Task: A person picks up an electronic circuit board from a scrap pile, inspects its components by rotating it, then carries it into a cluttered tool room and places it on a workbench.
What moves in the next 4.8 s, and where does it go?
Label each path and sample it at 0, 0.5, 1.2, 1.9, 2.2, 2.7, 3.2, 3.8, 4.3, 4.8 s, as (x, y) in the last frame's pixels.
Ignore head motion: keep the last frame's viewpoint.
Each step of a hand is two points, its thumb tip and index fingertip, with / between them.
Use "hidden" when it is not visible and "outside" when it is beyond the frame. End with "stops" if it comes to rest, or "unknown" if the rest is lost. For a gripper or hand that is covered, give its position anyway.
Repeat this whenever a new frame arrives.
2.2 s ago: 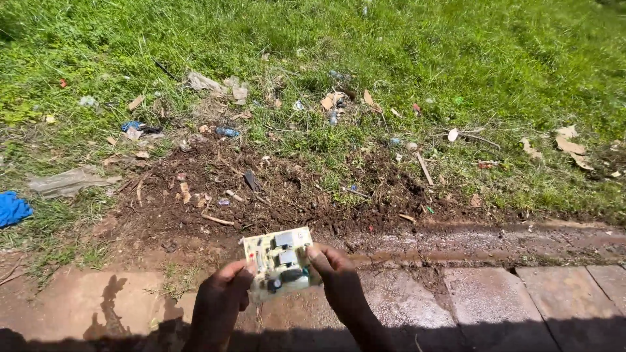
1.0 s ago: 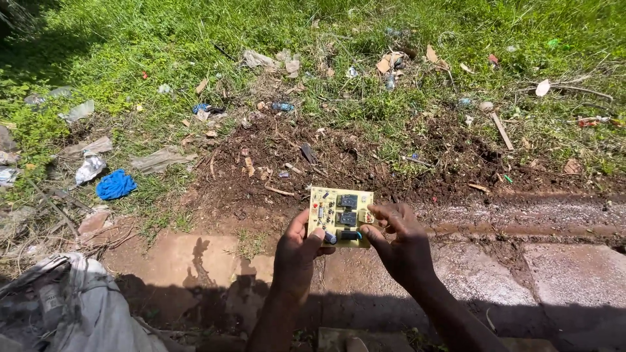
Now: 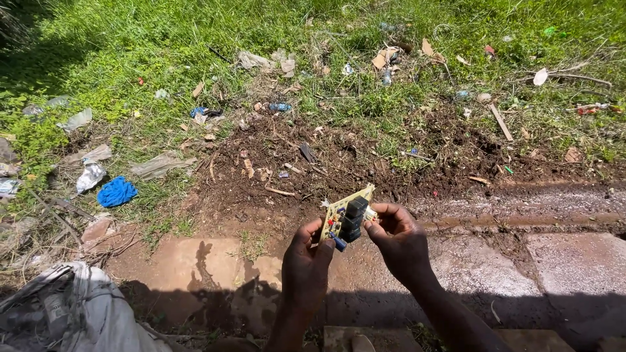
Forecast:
yellow circuit board: (347, 217) (347, 228) (350, 237) (344, 230) (341, 228) (307, 231) (210, 238) (163, 223) (125, 177) (116, 158)
left hand: (330, 241)/(325, 221) (329, 251)/(326, 238) (315, 252)/(326, 243) (322, 246)/(321, 236) (312, 243)/(312, 230) (279, 250)/(279, 233) (181, 259)/(187, 243) (129, 233)/(144, 223) (74, 182)/(104, 178) (87, 148)/(110, 153)
right hand: (367, 228)/(372, 212) (364, 234)/(368, 218) (384, 237)/(369, 201) (374, 241)/(371, 228) (375, 233)/(365, 227) (338, 233)/(331, 242) (238, 234)/(232, 249) (191, 225)/(191, 225) (131, 179)/(135, 177) (129, 160)/(139, 163)

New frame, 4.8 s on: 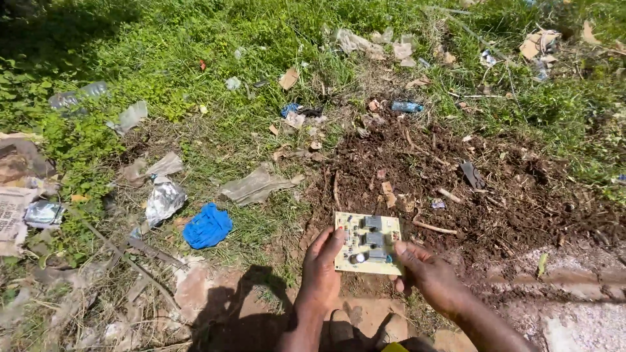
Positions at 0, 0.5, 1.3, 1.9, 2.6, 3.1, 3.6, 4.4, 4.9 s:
yellow circuit board: (368, 243) (351, 221) (373, 207) (418, 216) outside outside outside hidden hidden
left hand: (337, 234)/(331, 225) (348, 198)/(377, 195) (318, 145)/(365, 143) (310, 148)/(362, 138) outside unknown
right hand: (405, 252)/(396, 247) (398, 226)/(383, 228) (388, 228)/(375, 222) (412, 245)/(390, 227) outside outside unknown

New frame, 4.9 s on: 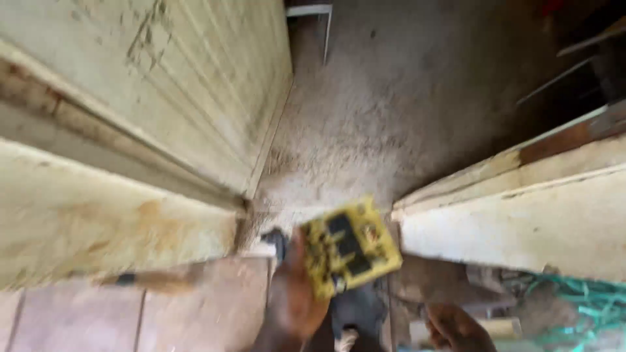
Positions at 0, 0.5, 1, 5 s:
yellow circuit board: (348, 246) (361, 205) (354, 213) hidden
left hand: (298, 231)/(330, 225) (314, 184)/(355, 184) (312, 186)/(345, 198) unknown
right hand: (435, 312)/(432, 323) (424, 291)/(417, 289) (424, 319)/(419, 316) unknown

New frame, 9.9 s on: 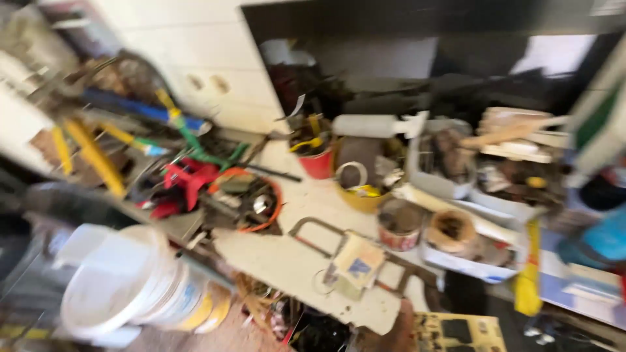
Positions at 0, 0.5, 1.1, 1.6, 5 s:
yellow circuit board: hidden (339, 319) (297, 327) (288, 316) hidden
right hand: (572, 246)/(555, 242) (428, 342)/(415, 323) (330, 340)/(337, 326) (318, 332)/(309, 345) outside

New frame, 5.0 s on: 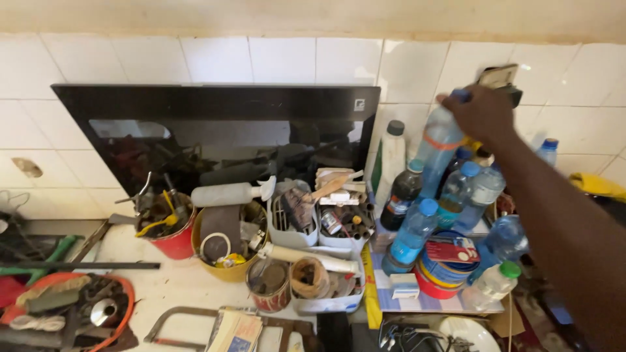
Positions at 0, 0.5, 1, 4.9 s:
large clear plastic bottle with orange band: (440, 142) (418, 215) (377, 351) hidden

